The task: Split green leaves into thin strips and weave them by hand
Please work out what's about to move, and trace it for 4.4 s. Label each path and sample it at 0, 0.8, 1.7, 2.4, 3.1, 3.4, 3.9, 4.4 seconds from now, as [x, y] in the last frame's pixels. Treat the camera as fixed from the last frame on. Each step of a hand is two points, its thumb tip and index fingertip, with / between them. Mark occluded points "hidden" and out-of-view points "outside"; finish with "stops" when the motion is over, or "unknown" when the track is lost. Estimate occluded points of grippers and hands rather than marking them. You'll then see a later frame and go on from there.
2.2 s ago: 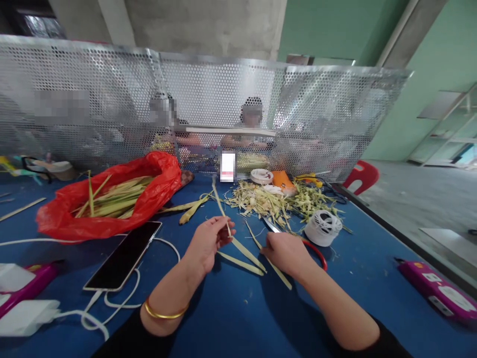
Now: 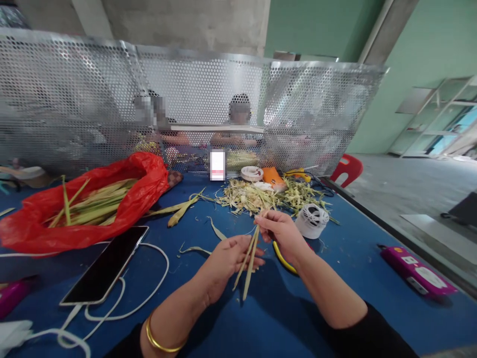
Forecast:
bunch of green leaf strips: [249, 257] [216, 252] [223, 235] [214, 233] [232, 257] [230, 258] [206, 245] [211, 248]
green leaf strip: [251, 261] [218, 257] hidden hidden hidden hidden hidden hidden
green leaf strip: [209, 254] [209, 254] [230, 239] [222, 239] hidden hidden hidden hidden
green leaf strip: [221, 235] [221, 235] [221, 235] [221, 235] [221, 235] [221, 235] [221, 235] [237, 226]
left hand: [255, 238]/[259, 245] [221, 223]/[225, 223] [217, 217]/[221, 217] [204, 211]/[207, 211] [239, 230]/[242, 235] [245, 231]/[246, 233] [214, 215]/[215, 216] [211, 220]/[214, 218]
right hand: [255, 218]/[262, 227] [244, 240]/[250, 241] [232, 240]/[237, 243] [231, 252]/[229, 254] [245, 222]/[240, 225] [246, 224]/[248, 231] [240, 244]/[244, 245] [237, 234]/[244, 242]

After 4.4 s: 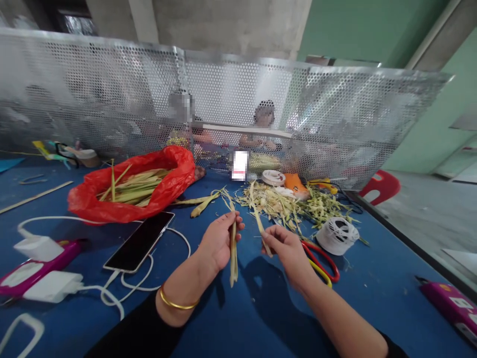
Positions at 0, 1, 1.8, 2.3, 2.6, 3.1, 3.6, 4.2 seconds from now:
green leaf strip: [260, 225] [247, 239] hidden hidden hidden hidden hidden hidden
left hand: [236, 215]/[238, 214] [236, 208]/[237, 209] [232, 206]/[233, 207] [234, 205]/[235, 207] [234, 206]/[236, 208] [233, 204]/[236, 208] [229, 203]/[231, 205] [233, 204]/[234, 207]
right hand: [261, 232]/[266, 242] [247, 260]/[245, 268] [251, 250]/[257, 256] [247, 263]/[251, 269] [251, 260]/[255, 269] [252, 264]/[256, 273] [237, 279]/[249, 269] [238, 276]/[250, 265]

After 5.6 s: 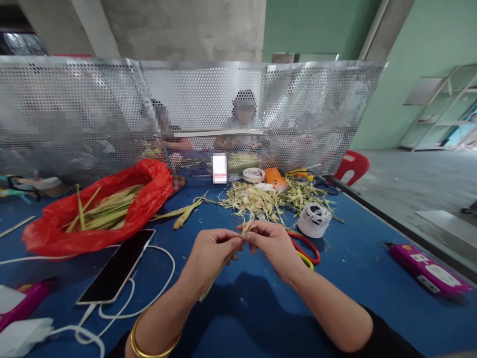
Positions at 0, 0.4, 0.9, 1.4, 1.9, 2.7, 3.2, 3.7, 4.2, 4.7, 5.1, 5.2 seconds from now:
bunch of green leaf strips: [222, 259] [224, 261] [231, 251] [233, 257] [223, 249] [215, 258] [219, 253] [218, 257] [222, 259] [229, 268] [273, 279] [278, 280]
scissors with red and yellow handles: [294, 243] [294, 243] [294, 243] [294, 243] [294, 243] [288, 263] [285, 259] stops
spool of white twist tie: [314, 220] [314, 220] [314, 220] [314, 220] [314, 220] [314, 220] [313, 217] [337, 226] [345, 223] [344, 224] [336, 229] [331, 228]
left hand: [246, 238]/[246, 245] [247, 239]/[244, 248] [252, 233]/[252, 246] [256, 226]/[251, 247] [243, 223]/[244, 232] [229, 222]/[231, 226] [230, 220]/[234, 225] [231, 223]/[235, 228] [234, 227]/[239, 231] [247, 233]/[249, 242] [290, 247]/[293, 251] [294, 248]/[298, 254]
right hand: [242, 235]/[244, 240] [247, 229]/[249, 234] [250, 228]/[253, 234] [254, 225]/[256, 230] [261, 220]/[259, 219] [312, 280]/[297, 256] [301, 219]/[320, 206] [354, 230]/[328, 210] [331, 239]/[330, 245] [336, 233]/[332, 237] [305, 259]/[300, 261] [297, 272]/[291, 270]

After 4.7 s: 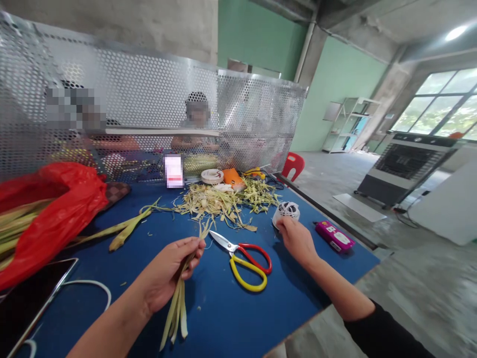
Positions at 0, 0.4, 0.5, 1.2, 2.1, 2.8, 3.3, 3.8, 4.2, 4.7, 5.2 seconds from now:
bunch of green leaf strips: [181, 284] [230, 281] [235, 280] [204, 276] [191, 278] [191, 277] [182, 276] [153, 279] [159, 278] [171, 266] [175, 273]
scissors with red and yellow handles: [242, 257] [242, 257] [242, 257] [242, 257] [262, 266] [269, 253] [270, 252] [264, 251] stops
spool of white twist tie: [286, 216] [279, 221] [275, 221] stops
piece of thin white twist tie: hidden [258, 237] [254, 242] [231, 234] [218, 235] [218, 235] [210, 247] [193, 251] [194, 241] [200, 250] [201, 250]
left hand: [202, 241]/[204, 249] [245, 245]/[248, 248] [248, 245]/[252, 250] [217, 240]/[217, 241] [203, 239]/[202, 240] [203, 239]/[203, 241] [198, 235]/[197, 239] [184, 233]/[183, 247] [188, 231]/[189, 241] [194, 244]/[199, 250] [198, 256]/[201, 274]
right hand: [281, 224]/[279, 228] [257, 253]/[254, 256] [251, 267]/[246, 267] [273, 220]/[273, 206] [261, 276]/[252, 255] [265, 248]/[260, 250] [261, 253]/[259, 242] [205, 248]/[201, 242] [194, 239]/[200, 246] [208, 236]/[204, 241] [210, 240]/[206, 245]

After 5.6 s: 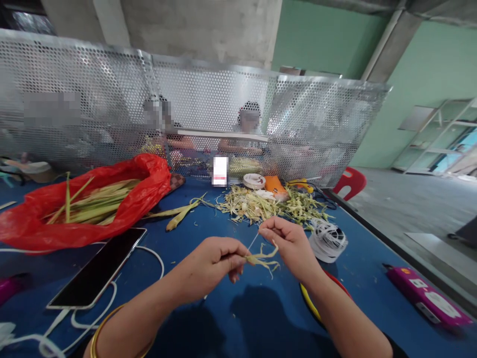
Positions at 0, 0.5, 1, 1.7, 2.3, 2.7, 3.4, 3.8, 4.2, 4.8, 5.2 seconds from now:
bunch of green leaf strips: [227, 264] [216, 243] [218, 256] [218, 253] [233, 274] [215, 246] [231, 262] [220, 251] [213, 258] [215, 258] [216, 261]
piece of thin white twist tie: [253, 241] [234, 248] [237, 250] [237, 248] [256, 252] [233, 245] [252, 247] [236, 245] [240, 251] [237, 247] [240, 245]
left hand: [244, 258]/[252, 268] [231, 233]/[233, 235] [233, 249]/[238, 256] [234, 236]/[238, 240] [250, 272]/[251, 275] [227, 233]/[231, 238] [244, 261]/[246, 264] [232, 233]/[235, 237] [233, 254]/[241, 261] [236, 236]/[239, 235] [234, 245]/[244, 249]
right hand: [260, 230]/[261, 238] [245, 261]/[238, 269] [249, 258]/[245, 269] [248, 256]/[243, 265] [255, 236]/[256, 244] [243, 258]/[238, 266] [255, 236]/[257, 246] [245, 256]/[237, 262] [250, 253]/[240, 263] [244, 254]/[239, 262] [245, 247]/[245, 258]

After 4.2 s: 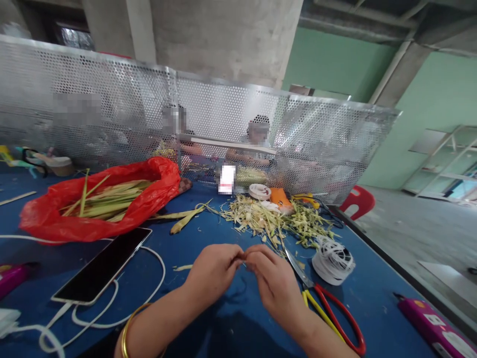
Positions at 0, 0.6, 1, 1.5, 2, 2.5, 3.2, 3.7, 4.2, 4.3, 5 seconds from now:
bunch of green leaf strips: [216, 265] [218, 265] [219, 268] [220, 262] [232, 305] [237, 312] [226, 315] [225, 320] [226, 333] [228, 335] [230, 340]
piece of thin white twist tie: [244, 261] [242, 255] [245, 254] [244, 251] [245, 260] [237, 257] [232, 256] [233, 260] [234, 265] stops
left hand: [237, 262]/[245, 270] [241, 244]/[243, 243] [238, 254]/[248, 259] [236, 253]/[240, 227] [234, 258]/[241, 260] [232, 257]/[229, 268] [229, 258]/[227, 267] [231, 259]/[227, 268] [238, 260]/[231, 272] [239, 263]/[232, 272] [240, 281]/[237, 279]
right hand: [255, 263]/[244, 273] [249, 264]/[243, 271] [249, 256]/[248, 268] [252, 257]/[251, 267] [254, 256]/[256, 264] [250, 258]/[252, 263] [237, 269]/[240, 277] [238, 271]/[237, 278] [240, 272]/[240, 279] [240, 270]/[241, 277] [240, 266]/[244, 274]

